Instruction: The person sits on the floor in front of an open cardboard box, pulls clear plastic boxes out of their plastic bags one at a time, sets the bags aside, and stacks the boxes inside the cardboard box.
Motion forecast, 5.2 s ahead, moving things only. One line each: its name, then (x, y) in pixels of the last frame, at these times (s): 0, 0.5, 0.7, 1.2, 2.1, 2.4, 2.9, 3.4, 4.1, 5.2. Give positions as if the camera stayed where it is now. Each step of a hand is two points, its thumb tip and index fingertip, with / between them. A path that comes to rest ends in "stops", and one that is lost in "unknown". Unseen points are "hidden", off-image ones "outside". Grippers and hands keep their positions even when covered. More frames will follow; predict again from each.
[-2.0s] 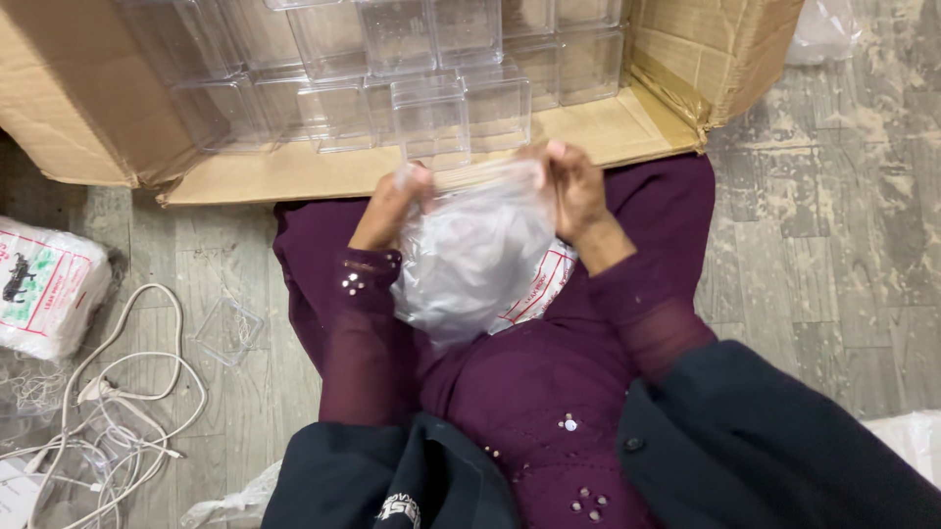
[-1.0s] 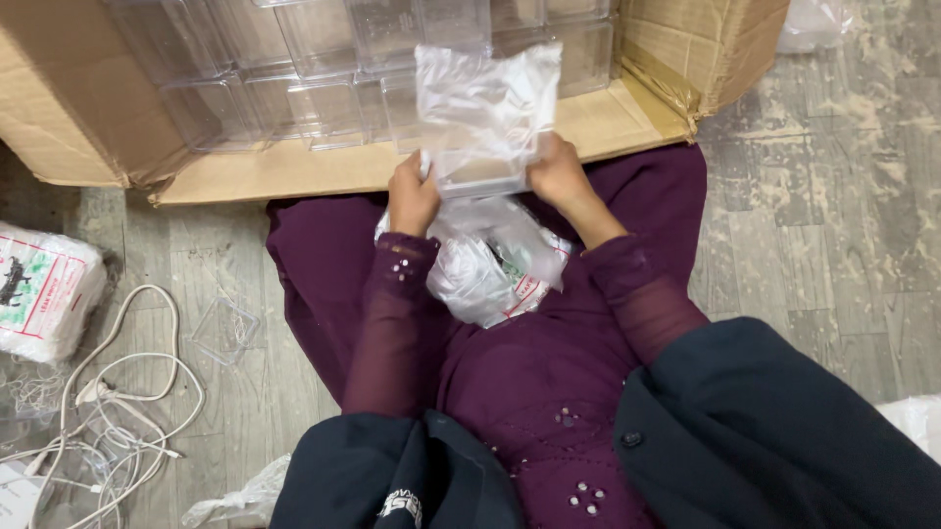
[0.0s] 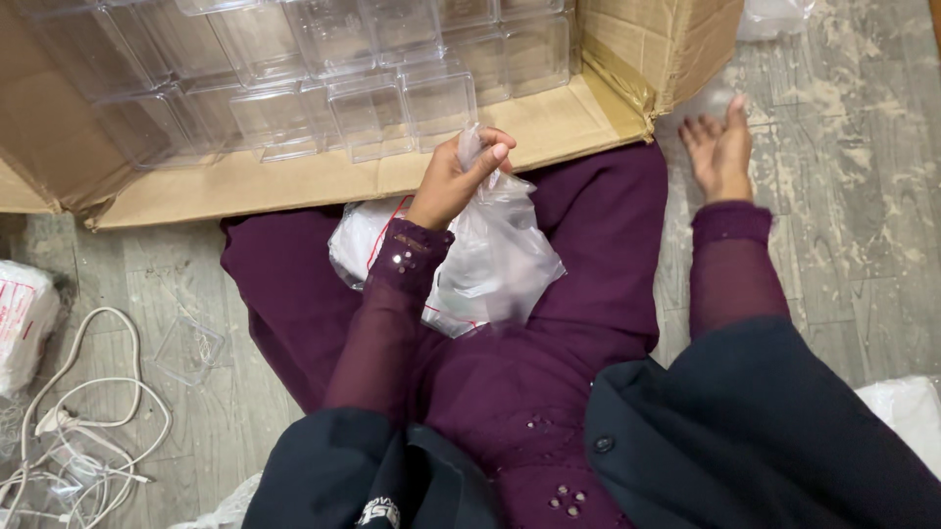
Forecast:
clear plastic bag: (497, 250) (500, 245) (500, 242) (477, 254) (468, 246) (480, 157) (497, 172) (507, 180) (723, 164) (773, 61)
left hand: (501, 147)/(510, 147) (478, 142)/(491, 131) (464, 151)/(472, 131) (438, 142)/(454, 139) (408, 141)/(419, 142) (423, 112)/(408, 102) (442, 114)/(450, 106) (462, 146)/(461, 139) (492, 121)/(519, 117) (469, 154)/(480, 159)
right hand: (749, 90)/(737, 97) (523, 171)/(515, 155) (522, 161)/(509, 159) (512, 163)/(499, 154) (527, 122)/(520, 146) (494, 69)/(484, 59) (539, 105)/(534, 92) (547, 144)/(550, 139) (796, 150)/(769, 151) (542, 134)/(533, 137)

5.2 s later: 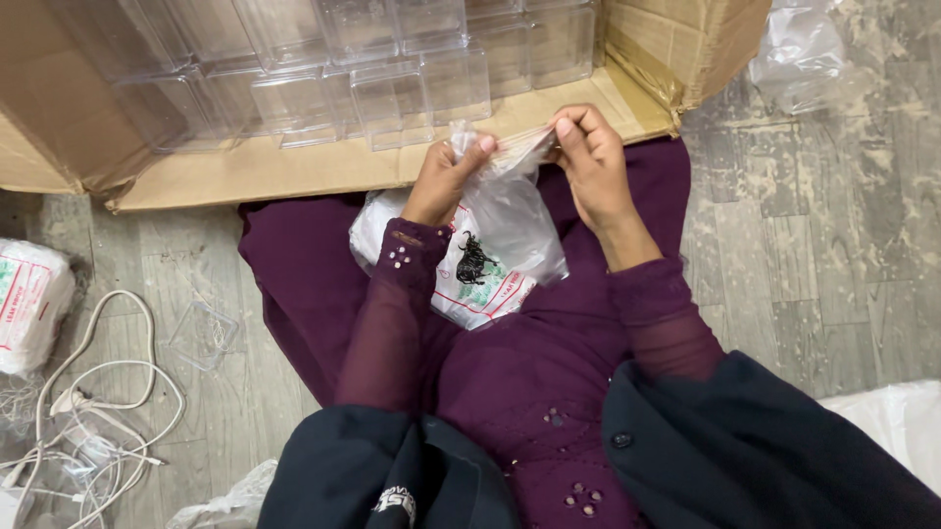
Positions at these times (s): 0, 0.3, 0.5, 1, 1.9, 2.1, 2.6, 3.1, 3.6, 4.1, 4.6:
clear plastic bag: (512, 206) (485, 211) (458, 160) (445, 138) (585, 235) (760, 145) (800, 58) stops
clear plastic bag: hidden hidden hidden hidden hidden (510, 195) (511, 185) (504, 193) (490, 180) (483, 166) (492, 143)
clear plastic box: (393, 104) (393, 104) (408, 108) (440, 115) (597, 224) (769, 149) hidden hidden hidden hidden hidden
clear plastic box: (456, 85) (456, 85) (456, 85) (456, 85) (456, 85) (456, 85) (456, 85) (456, 85) (456, 85) (456, 85) (472, 109)
left hand: (488, 146)/(498, 151) (422, 147)/(429, 162) (396, 116)/(383, 121) (390, 99)/(393, 86) (543, 121)/(553, 120) (515, 108)/(543, 113) (498, 112)/(528, 94) (489, 130)/(500, 114) (487, 127)/(497, 115) (427, 119)/(441, 136) (430, 84)/(429, 89)
right hand: (562, 126)/(553, 129) (553, 129)/(543, 171) (487, 78)/(482, 72) (486, 85)/(473, 65) (629, 153)/(599, 157) (836, 155)/(814, 151) (731, 88)/(752, 71) (535, 156)/(532, 151) (508, 149)/(503, 140) (543, 124)/(534, 153) (513, 73)/(489, 51)

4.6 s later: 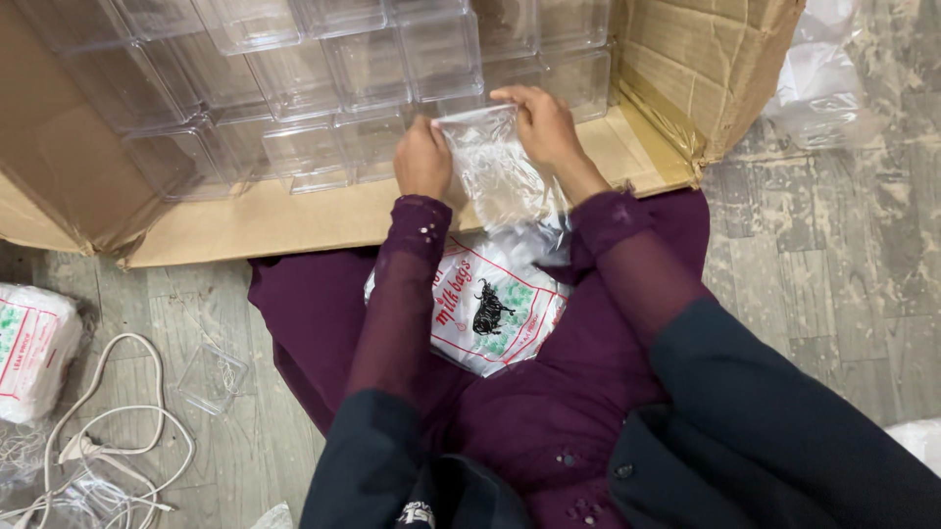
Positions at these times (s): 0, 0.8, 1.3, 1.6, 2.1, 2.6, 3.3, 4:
clear plastic bag: (503, 176) (534, 271) (806, 143) (766, 191) (826, 25) (825, 33) hidden hidden
clear plastic box: (482, 144) (547, 234) (817, 163) (770, 194) hidden hidden hidden hidden
clear plastic box: (443, 59) (443, 59) (443, 59) (443, 59) (443, 59) (443, 59) (464, 180) (425, 166)
left hand: (438, 116)/(437, 121) (500, 162)/(501, 165) (478, 174)/(470, 171) (469, 183)/(462, 188) (476, 189)/(470, 194) (379, 156)/(378, 164) (396, 133)/(395, 115) (380, 124)/(422, 108)
right hand: (523, 105)/(499, 85) (581, 188)/(544, 202) (879, 177)/(854, 152) (827, 213)/(809, 218) (854, 32)/(848, 35) (511, 72)/(507, 42) (502, 147)/(480, 132) (509, 126)/(503, 105)

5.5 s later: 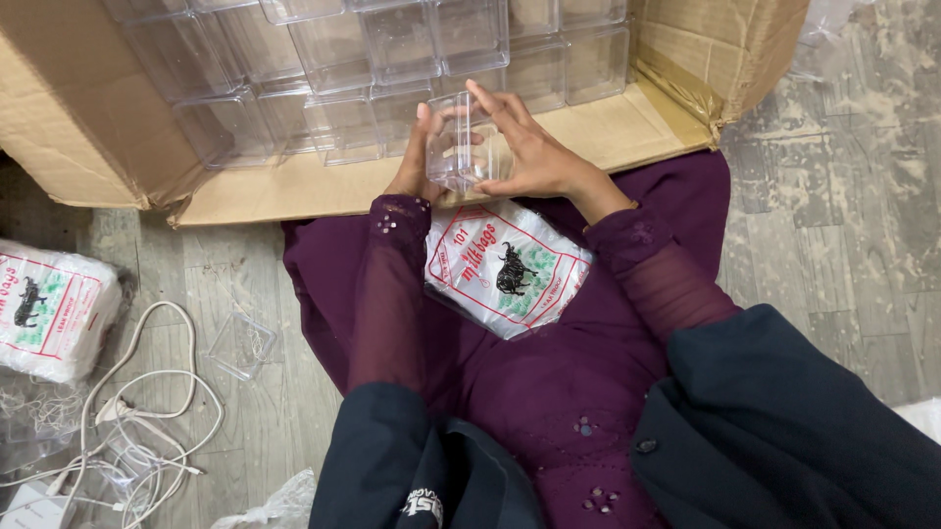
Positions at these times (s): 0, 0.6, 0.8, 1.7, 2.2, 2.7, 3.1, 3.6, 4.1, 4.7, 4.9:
clear plastic box: (465, 144) (533, 130) (491, 117) (483, 104) stops
clear plastic box: hidden (473, 35) (473, 35) (484, 38) (547, 95) (543, 78) stops
clear plastic box: hidden hidden hidden hidden (492, 32) (523, 23) (612, 82) (610, 62) stops
clear plastic box: hidden hidden hidden hidden hidden hidden outside outside (291, 4) (342, 74) (420, 83)
clear plastic box: hidden hidden hidden hidden hidden hidden hidden (459, 4) outside (421, 59) (505, 65)
left hand: (419, 103)/(469, 108) (310, 102)/(309, 102) (320, 110)/(294, 113) (357, 137)/(325, 118) (353, 141)/(321, 120) (353, 143)/(323, 120) (346, 140)/(302, 110) outside (292, 10)/outside (343, 94)/(328, 74) (420, 134)/(389, 99)
right hand: (479, 193)/(470, 81) (502, 146)/(566, 63) (479, 142)/(552, 68) (504, 31)/outside (565, 91)/(582, 59) (529, 31)/outside (632, 94)/(654, 36) (482, 31)/outside (441, 11)/outside (448, 69)/(458, 19) (534, 101)/(552, 34)

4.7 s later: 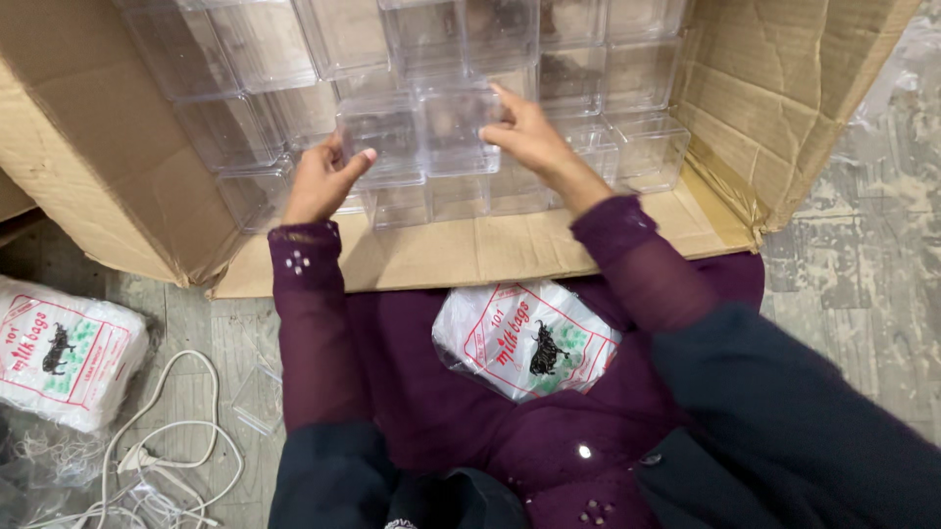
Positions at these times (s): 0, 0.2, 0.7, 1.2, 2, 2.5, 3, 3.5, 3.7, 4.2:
clear plastic box: (379, 140) (458, 155) (591, 204) (606, 209) stops
clear plastic box: (459, 129) (546, 151) (666, 192) (690, 190) stops
clear plastic box: hidden hidden hidden (350, 36) (360, 85) (420, 114) (436, 89) (412, 132) (406, 167) (422, 187)
clear plastic box: hidden hidden hidden hidden (508, 40) (522, 40) (516, 66) (506, 136) (508, 197) (534, 231)
left hand: (377, 153)/(362, 128) (451, 194)/(421, 155) (573, 227)/(529, 176) (349, 94)/(310, 65) (361, 104)/(318, 89) (414, 145)/(379, 105) (448, 123)/(389, 78) (412, 160)/(371, 110) (400, 192)/(371, 148) (414, 219)/(378, 175)
right hand: (482, 132)/(493, 79) (569, 173)/(589, 106) (675, 202)/(689, 147) (620, 68)/(636, 20) (524, 53)/outside (542, 62)/(555, 5) (515, 76)/outside (510, 142)/(511, 85) (510, 208)/(519, 146) (472, 231)/(477, 142)

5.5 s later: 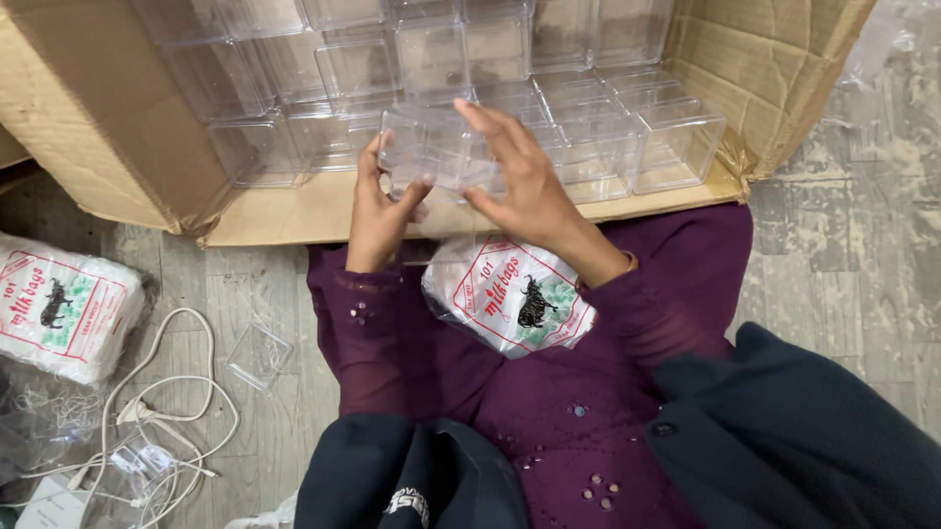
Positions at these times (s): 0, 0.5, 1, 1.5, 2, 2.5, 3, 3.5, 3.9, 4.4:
clear plastic box: (412, 150) (376, 166) (351, 175) (432, 171) (379, 170) (365, 186) (431, 216) (435, 215) (437, 218) (363, 155)
clear plastic lid: (419, 253) (419, 253) (419, 253) (419, 253) (479, 262) (515, 267) (448, 225) (444, 227) (451, 230) (374, 147)
left hand: (423, 182)/(385, 137) (349, 175)/(334, 157) (324, 179)/(307, 169) (380, 166)/(390, 165) (323, 187)/(355, 160) (318, 204)/(330, 145) (369, 199)/(404, 169) (394, 194)/(428, 172) (400, 196)/(431, 177) (360, 176)/(317, 137)
right hand: (463, 195)/(468, 100) (510, 133)/(530, 77) (436, 147)/(427, 112) (480, 204)/(459, 174) (519, 301)/(493, 249) (537, 320)/(503, 267) (457, 262)/(419, 172) (458, 271)/(433, 145) (465, 275)/(434, 157) (430, 117)/(426, 52)

